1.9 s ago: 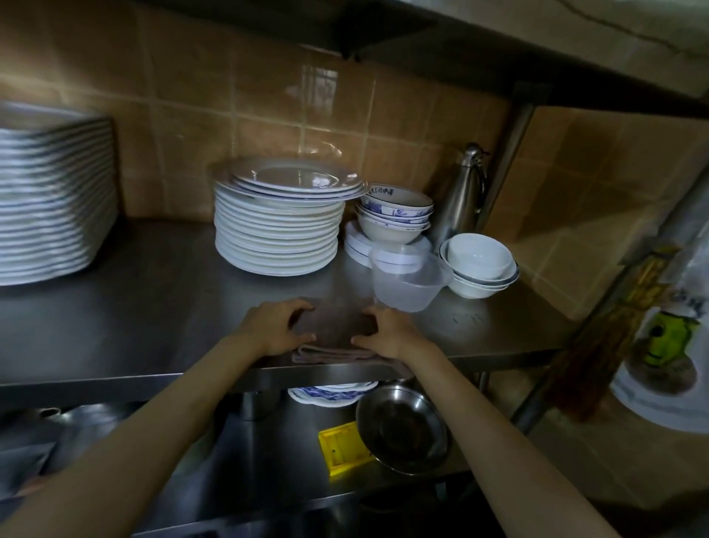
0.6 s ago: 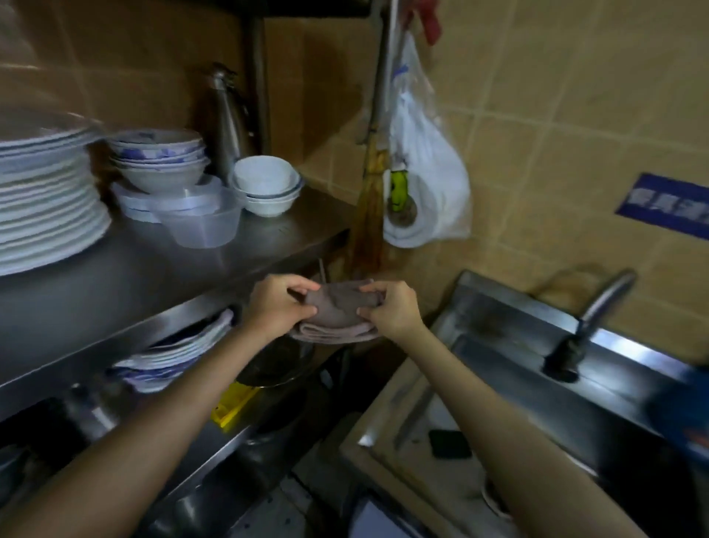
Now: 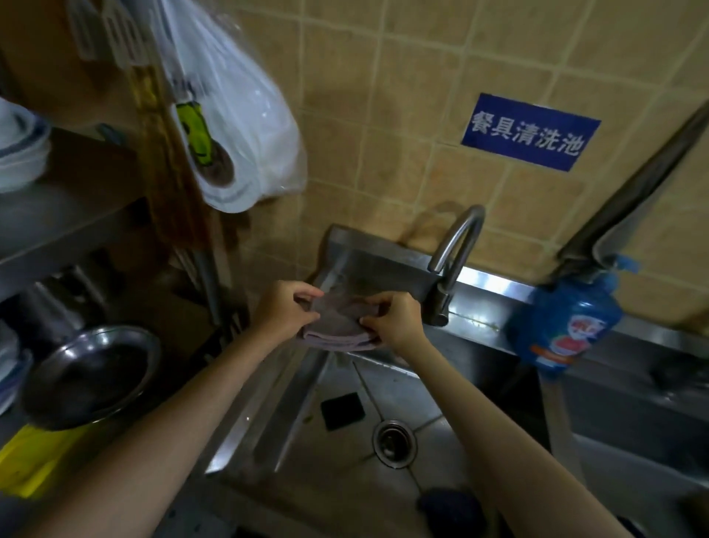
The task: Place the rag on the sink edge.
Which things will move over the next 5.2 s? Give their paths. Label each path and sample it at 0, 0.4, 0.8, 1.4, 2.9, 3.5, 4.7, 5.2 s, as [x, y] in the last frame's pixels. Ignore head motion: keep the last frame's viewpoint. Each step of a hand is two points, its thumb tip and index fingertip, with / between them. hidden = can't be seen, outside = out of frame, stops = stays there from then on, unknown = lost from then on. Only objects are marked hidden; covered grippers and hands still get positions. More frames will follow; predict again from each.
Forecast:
folded brown rag: [342, 322] [357, 314] [350, 303] [356, 293] [360, 290] [363, 289] [394, 300] [399, 301]
left hand: [320, 317]/[321, 295] [337, 310]/[337, 293] [333, 298]/[336, 285] [343, 292]/[342, 273] [354, 290]/[356, 273] [337, 304]/[329, 270] [336, 303]/[326, 272] [335, 305]/[325, 274]
right hand: [362, 319]/[364, 302] [375, 315]/[380, 308] [368, 301]/[373, 298] [370, 298]/[377, 285] [369, 299]/[371, 283] [357, 297]/[354, 280] [390, 308]/[388, 292] [409, 315]/[395, 293]

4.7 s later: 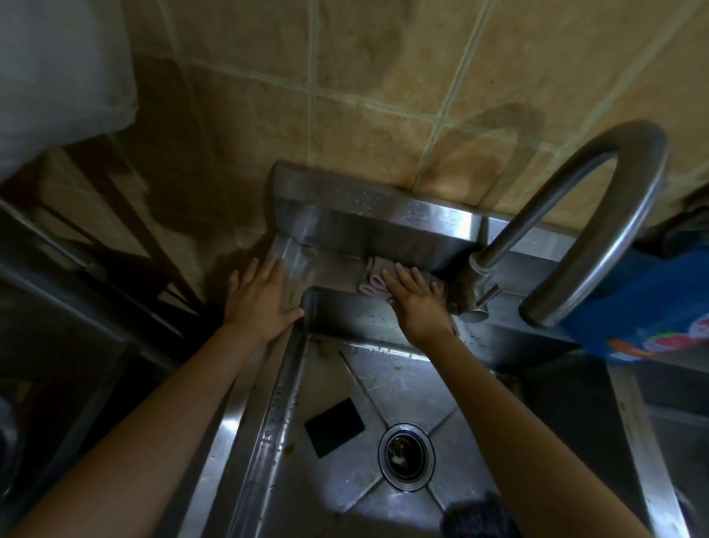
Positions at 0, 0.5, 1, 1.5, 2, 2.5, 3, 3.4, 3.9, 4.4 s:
folded brown rag: [397, 282] [404, 283] [403, 283] [399, 286] [375, 282] [378, 274] [366, 276] [348, 271] [340, 271] [317, 261]
left hand: [305, 302]/[280, 249] [304, 305]/[279, 254] [304, 305]/[281, 253] [305, 304]/[281, 251] [302, 309]/[276, 253] [296, 327]/[268, 265] [294, 331]/[267, 273] [290, 339]/[265, 280] [285, 376]/[231, 325] [283, 376]/[233, 325]
right hand: [391, 296]/[385, 268] [421, 303]/[396, 269] [398, 301]/[399, 268] [391, 310]/[398, 276] [370, 313]/[371, 274] [364, 299]/[371, 263] [363, 300]/[364, 265] [342, 292]/[342, 258] [349, 291]/[335, 259] [324, 275]/[307, 254]

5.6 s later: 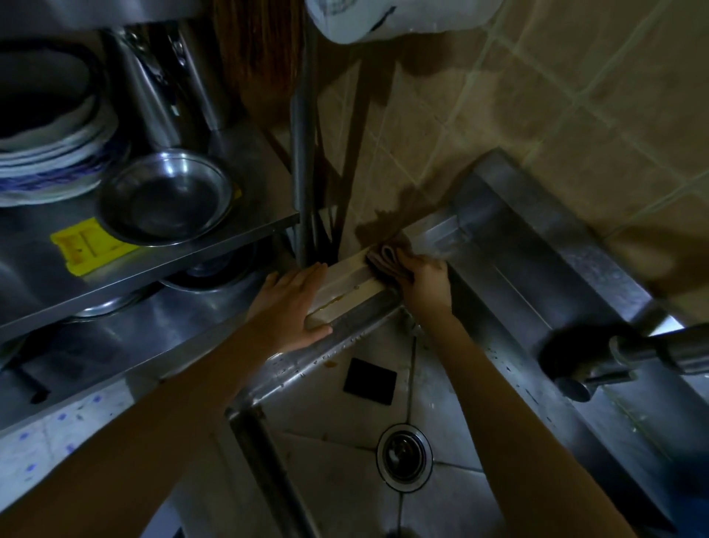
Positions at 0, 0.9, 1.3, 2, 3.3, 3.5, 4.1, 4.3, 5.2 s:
folded brown rag: [392, 264] [370, 272] [366, 270] [357, 275] [284, 320] [261, 335] [220, 361] [203, 374] [190, 407]
left hand: [332, 327]/[324, 260] [299, 344]/[279, 270] [295, 347]/[276, 278] [228, 390]/[204, 327] [160, 421]/[153, 350] [155, 430]/[146, 369] [159, 433]/[138, 345] [158, 438]/[137, 349] [115, 409]/[158, 316]
right hand: [399, 267]/[391, 254] [378, 281]/[373, 264] [367, 277]/[367, 264] [357, 284]/[364, 272] [290, 332]/[292, 312] [267, 346]/[270, 322] [222, 372]/[224, 340] [210, 387]/[205, 351] [195, 402]/[190, 415]

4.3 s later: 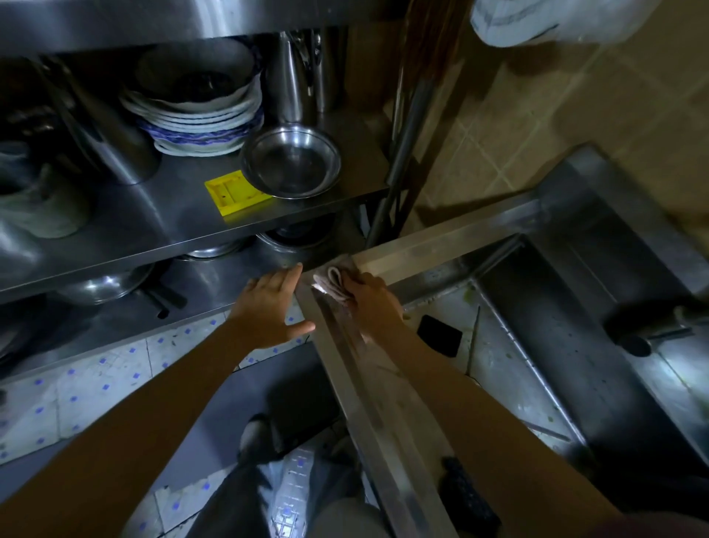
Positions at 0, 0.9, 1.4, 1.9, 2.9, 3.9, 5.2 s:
folded brown rag: [340, 287] [334, 306] [336, 316] [351, 330] [351, 340] [392, 426] [436, 516]
left hand: [314, 322]/[298, 261] [297, 292]/[321, 237] [297, 289]/[339, 246] [310, 307]/[362, 271] [309, 308]/[365, 272] [352, 381]/[397, 354] [378, 431]/[421, 404]
right hand: [346, 297]/[341, 272] [340, 302]/[332, 313] [323, 315]/[358, 308] [328, 334]/[367, 316] [334, 343]/[370, 330] [372, 431]/[411, 415] [416, 520]/[457, 505]

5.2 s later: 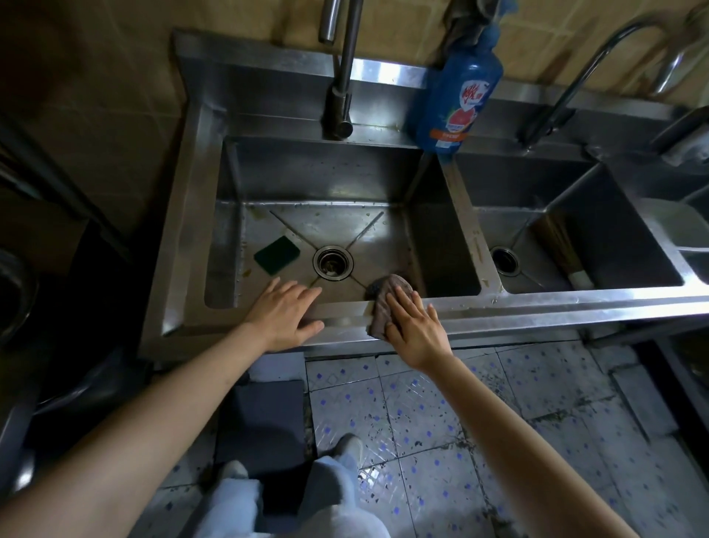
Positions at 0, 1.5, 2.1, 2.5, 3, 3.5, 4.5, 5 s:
folded brown rag: [389, 306] [444, 304] [481, 301] [486, 299] [479, 282] [489, 268] [493, 276] [491, 269]
left hand: [323, 322]/[320, 284] [396, 322]/[383, 293] [450, 308]/[426, 283] [450, 304]/[427, 284] [461, 307]/[444, 287] [468, 308]/[444, 287] [469, 307]/[443, 285] [468, 306]/[439, 281]
right hand: [387, 320]/[388, 291] [445, 318]/[441, 289] [491, 317]/[470, 287] [502, 314]/[477, 289] [491, 298]/[479, 273] [493, 282]/[490, 259] [488, 293]/[487, 256] [479, 281]/[488, 248]

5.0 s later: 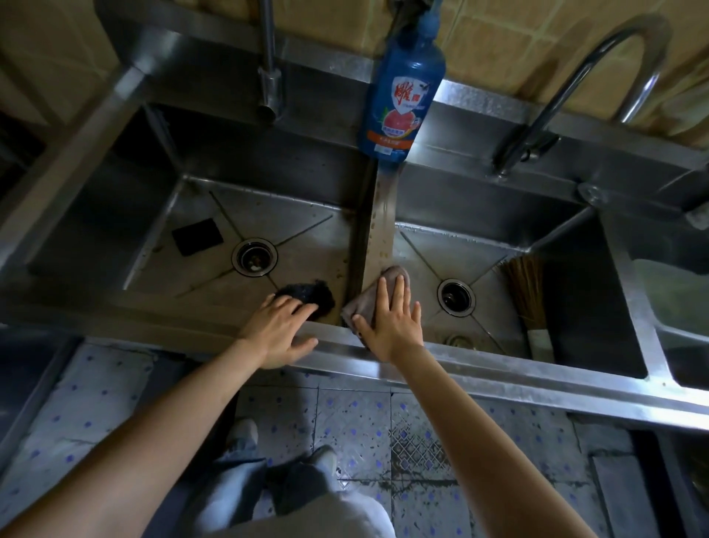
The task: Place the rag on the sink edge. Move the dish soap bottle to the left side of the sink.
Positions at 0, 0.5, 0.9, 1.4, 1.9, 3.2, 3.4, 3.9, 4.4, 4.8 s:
folded brown rag: [377, 302] [379, 275] [379, 251] [382, 224] [383, 224] [382, 201] stops
blue dish soap pump bottle: [403, 100] [403, 100] [403, 100] [403, 100] [403, 100] [403, 100] [403, 100] [406, 98] [407, 97] [386, 96]
left hand: [317, 338]/[316, 301] [312, 310]/[303, 268] [302, 261]/[297, 226] [306, 225]/[307, 196] [342, 226]/[337, 205] [368, 198]/[363, 185] [368, 191]/[361, 173] [377, 134]/[371, 96] [389, 128]/[377, 98] [373, 129]/[361, 102]
right hand: [355, 312]/[385, 276] [352, 289]/[384, 252] [352, 269]/[386, 233] [354, 242]/[389, 209] [406, 223]/[403, 193] [393, 197]/[411, 186] [393, 193]/[412, 183] [395, 148]/[415, 128] [389, 140]/[409, 124] [377, 139]/[395, 117]

